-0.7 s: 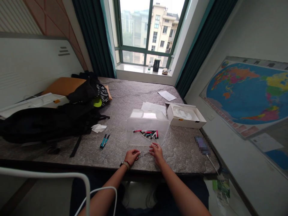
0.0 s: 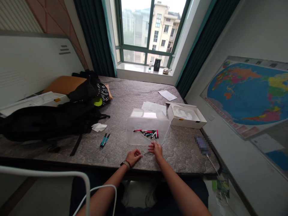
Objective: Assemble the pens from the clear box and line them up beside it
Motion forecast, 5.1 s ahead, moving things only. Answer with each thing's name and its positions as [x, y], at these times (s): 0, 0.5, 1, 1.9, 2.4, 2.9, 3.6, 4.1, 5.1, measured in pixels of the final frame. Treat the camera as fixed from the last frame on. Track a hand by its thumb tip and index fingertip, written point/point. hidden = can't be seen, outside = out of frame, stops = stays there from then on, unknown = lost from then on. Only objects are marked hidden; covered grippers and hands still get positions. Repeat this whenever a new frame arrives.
teal and black pen: [103, 140] [103, 140] [108, 138] [132, 154] [147, 154] [147, 156] stops
teal and black pen: [106, 141] [106, 141] [110, 139] [134, 154] [144, 153] [139, 152] stops
left hand: [143, 156]/[140, 155] [124, 144]/[125, 148] [109, 141]/[109, 140] [131, 158]/[132, 157] [143, 154]/[145, 150] [147, 157]/[147, 156] [146, 156]/[146, 158] [146, 157]/[147, 156] [144, 154]/[144, 156]
right hand: [152, 143]/[150, 147] [148, 152]/[149, 157] [149, 152]/[149, 157] [149, 152]/[149, 157] [150, 150]/[149, 155] [150, 152]/[149, 157] [149, 153]/[150, 156] [150, 153]/[151, 155] [148, 153]/[149, 159]

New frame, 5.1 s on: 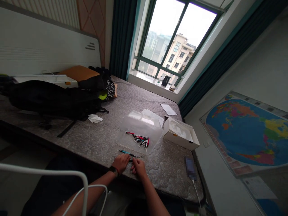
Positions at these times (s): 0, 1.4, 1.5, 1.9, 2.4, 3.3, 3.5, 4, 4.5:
right hand: [134, 158]/[133, 164] [136, 155]/[136, 162] [136, 156]/[135, 162] [137, 155]/[136, 159] [135, 157]/[137, 156] [136, 158]/[138, 156] [135, 158]/[138, 156] [135, 157]/[137, 156] [141, 158]/[142, 156]

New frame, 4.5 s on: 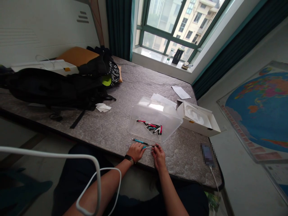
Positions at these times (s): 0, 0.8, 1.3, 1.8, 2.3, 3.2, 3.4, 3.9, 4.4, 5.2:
left hand: [145, 149]/[143, 149] [145, 149]/[143, 149] [143, 149]/[147, 146] [143, 148]/[145, 147] [143, 147]/[144, 147] [143, 147]/[144, 145] [143, 147]/[144, 146] [143, 147]/[143, 145] [142, 149]/[143, 143] [142, 151]/[145, 145]
right hand: [156, 147]/[156, 145] [156, 147]/[156, 146] [155, 147]/[156, 146] [154, 144]/[154, 145] [153, 138]/[152, 139] [155, 136]/[155, 136] [145, 149]/[145, 147] [148, 141]/[148, 142] [149, 141]/[149, 143] [142, 149]/[142, 150]

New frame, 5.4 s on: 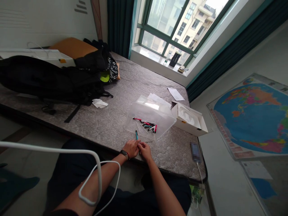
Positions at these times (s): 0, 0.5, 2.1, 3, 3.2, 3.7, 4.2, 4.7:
right hand: [138, 144]/[138, 144] [146, 140]/[146, 141] [141, 140]/[142, 141] [145, 144]/[143, 144] [147, 141]/[146, 146] [148, 139]/[145, 145] [146, 141]/[143, 146] [149, 140]/[147, 146]

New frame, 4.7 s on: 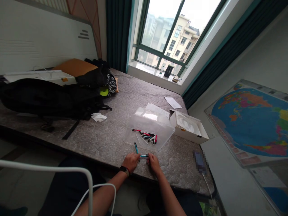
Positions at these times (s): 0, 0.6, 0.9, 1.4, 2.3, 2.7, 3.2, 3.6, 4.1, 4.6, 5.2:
left hand: [140, 157]/[140, 158] [141, 157]/[140, 158] [140, 157]/[138, 161] [139, 156]/[139, 157] [139, 157]/[140, 155] [139, 156]/[139, 156] [139, 155]/[138, 157] [138, 154]/[136, 159] stops

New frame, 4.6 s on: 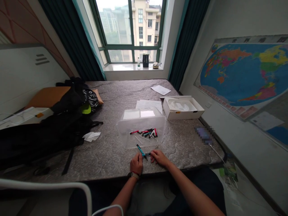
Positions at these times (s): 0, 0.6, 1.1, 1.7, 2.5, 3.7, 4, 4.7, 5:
teal and black pen: [147, 154] [145, 154] [141, 151] [132, 147] [148, 158] [151, 136] stops
left hand: [141, 155]/[142, 160] [140, 154]/[142, 160] [135, 151]/[138, 158] [132, 151]/[134, 152] [146, 160]/[146, 159] [137, 152]/[137, 150] [141, 155]/[141, 155] [143, 157]/[142, 159] [139, 154]/[140, 158]
right hand: [150, 153]/[151, 156] [151, 153]/[152, 153] [156, 152]/[155, 152] [156, 153]/[154, 154] [152, 157]/[152, 155] [157, 151]/[157, 152] [153, 153]/[153, 154] [143, 159]/[143, 161] [149, 147]/[149, 150]

